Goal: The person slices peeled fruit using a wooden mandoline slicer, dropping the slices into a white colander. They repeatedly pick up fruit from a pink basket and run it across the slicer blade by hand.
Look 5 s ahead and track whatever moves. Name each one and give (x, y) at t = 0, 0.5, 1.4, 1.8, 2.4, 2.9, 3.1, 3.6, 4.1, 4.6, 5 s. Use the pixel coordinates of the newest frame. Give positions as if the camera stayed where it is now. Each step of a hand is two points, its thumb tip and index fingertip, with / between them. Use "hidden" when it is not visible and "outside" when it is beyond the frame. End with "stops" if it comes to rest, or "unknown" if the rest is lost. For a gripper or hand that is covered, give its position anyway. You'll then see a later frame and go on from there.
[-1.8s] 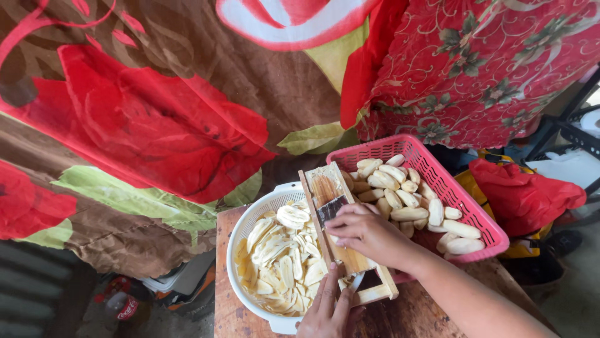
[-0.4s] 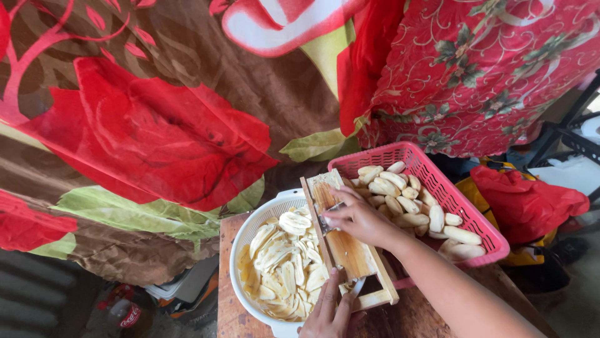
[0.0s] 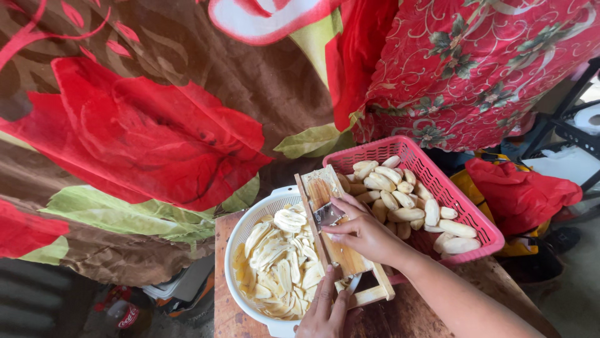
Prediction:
wooden mandoline slicer: (342, 238) (341, 238) (341, 236) (310, 242) (273, 230) (288, 235) (306, 234) (337, 244) (337, 241) (336, 241) (340, 246)
peeled banana piece: (333, 236) (325, 216) hidden hidden hidden hidden hidden hidden hidden hidden hidden
peeled banana: (432, 212) (432, 212) (432, 212) (432, 212) (432, 212) (432, 212) (434, 212) (429, 204) (349, 256) (349, 255) (310, 192)
left hand: (359, 310)/(346, 288) (357, 311)/(344, 289) (357, 308)/(343, 288) (294, 302)/(287, 284) (259, 308)/(255, 298) (306, 306)/(297, 295) (339, 303)/(327, 292) (357, 316)/(340, 299) (360, 310)/(344, 299) stops
right hand: (335, 241)/(323, 231) (327, 220)/(319, 211) (331, 192)/(329, 185) (321, 151)/(319, 154) (332, 328)/(319, 308) (405, 245)/(394, 235) (434, 209)/(435, 202) (423, 214)/(426, 193) (346, 259)/(337, 234) (344, 257)/(338, 235) (313, 205)/(307, 194)

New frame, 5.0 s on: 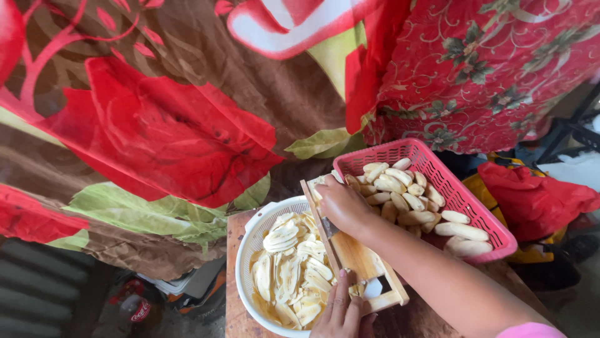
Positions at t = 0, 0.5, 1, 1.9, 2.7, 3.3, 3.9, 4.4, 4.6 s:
peeled banana: (321, 192) (325, 195) (338, 240) (325, 196) (349, 260) (349, 264) (348, 257) (334, 220) (350, 253)
right hand: (323, 204)/(317, 193) (330, 209)/(325, 203) (344, 253)/(337, 235) (328, 203)/(332, 210) (356, 269)/(343, 248) (357, 277)/(350, 256) (356, 270)/(347, 248) (341, 229)/(331, 216) (363, 269)/(347, 247)

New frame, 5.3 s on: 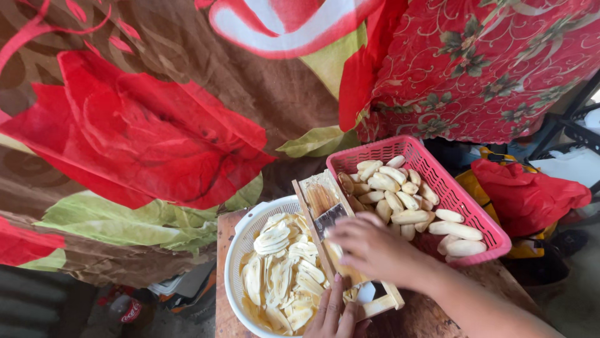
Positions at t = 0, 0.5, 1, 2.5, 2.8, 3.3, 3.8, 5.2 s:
peeled banana: (335, 246) (339, 264) (340, 269) (336, 255) (331, 244) (320, 207) (318, 207) (341, 265)
right hand: (342, 259)/(330, 237) (349, 282)/(337, 262) (348, 253)/(340, 242) (345, 270)/(328, 248) (337, 251)/(322, 232) (336, 230)/(327, 218) (333, 223)/(332, 218) (345, 274)/(329, 248)

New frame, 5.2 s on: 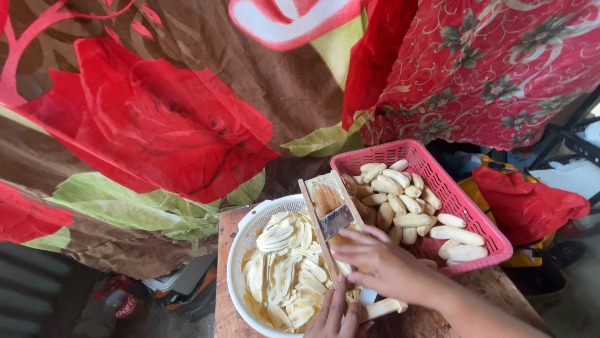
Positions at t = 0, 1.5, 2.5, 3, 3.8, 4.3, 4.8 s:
peeled banana: (343, 265) (356, 276) (339, 250) (327, 224) (337, 220) (337, 226) (328, 216)
right hand: (348, 273)/(332, 247) (349, 232)/(346, 229) (347, 272)/(335, 244) (331, 239)/(323, 219) (341, 237)/(333, 231) (342, 240)/(334, 237) (326, 222)/(311, 211)

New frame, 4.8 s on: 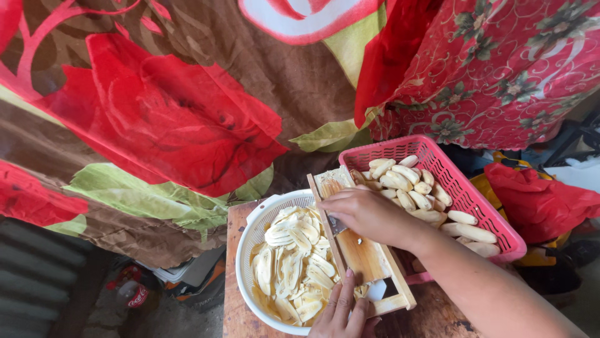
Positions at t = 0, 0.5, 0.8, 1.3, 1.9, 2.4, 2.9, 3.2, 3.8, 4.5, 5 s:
peeled banana: (337, 212) (350, 252) (349, 245) (335, 211) (347, 234) (344, 237) (338, 220) (349, 245) (341, 225) (342, 223) (346, 216)
right hand: (335, 218)/(320, 207) (358, 270)/(344, 244) (353, 259)/(342, 236) (342, 225)/(333, 209) (351, 248)/(341, 229) (350, 248)/(337, 233) (340, 233)/(332, 217) (352, 253)/(340, 237) (345, 231)/(335, 219) (344, 227)/(338, 218) (347, 211)/(348, 206)

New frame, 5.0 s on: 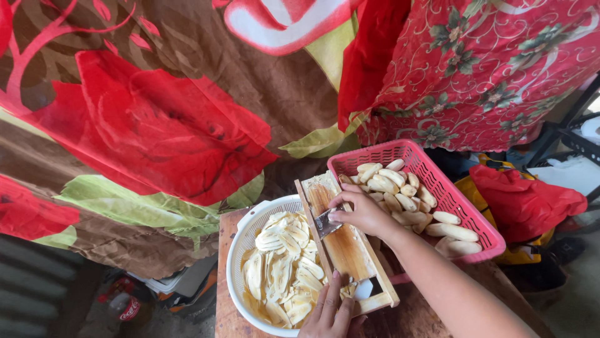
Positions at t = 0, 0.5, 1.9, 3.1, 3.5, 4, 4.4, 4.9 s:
wooden mandoline slicer: (342, 243) (329, 238) (281, 233) (333, 249) (334, 244) (344, 241) stops
peeled banana: (446, 218) (446, 218) (446, 218) (429, 203) (338, 266) (325, 227) (341, 254) (326, 217)
left hand: (362, 315)/(346, 297) (325, 307)/(316, 299) (262, 311)/(260, 304) (359, 316)/(338, 304) (360, 311)/(339, 298) (364, 316)/(349, 298) stops
right hand: (334, 213)/(335, 208) (348, 174)/(349, 172) (347, 269)/(341, 265) (431, 211)/(431, 204) (340, 282)/(331, 255) (329, 241)/(327, 225) (345, 268)/(338, 243) (331, 231)/(329, 218)

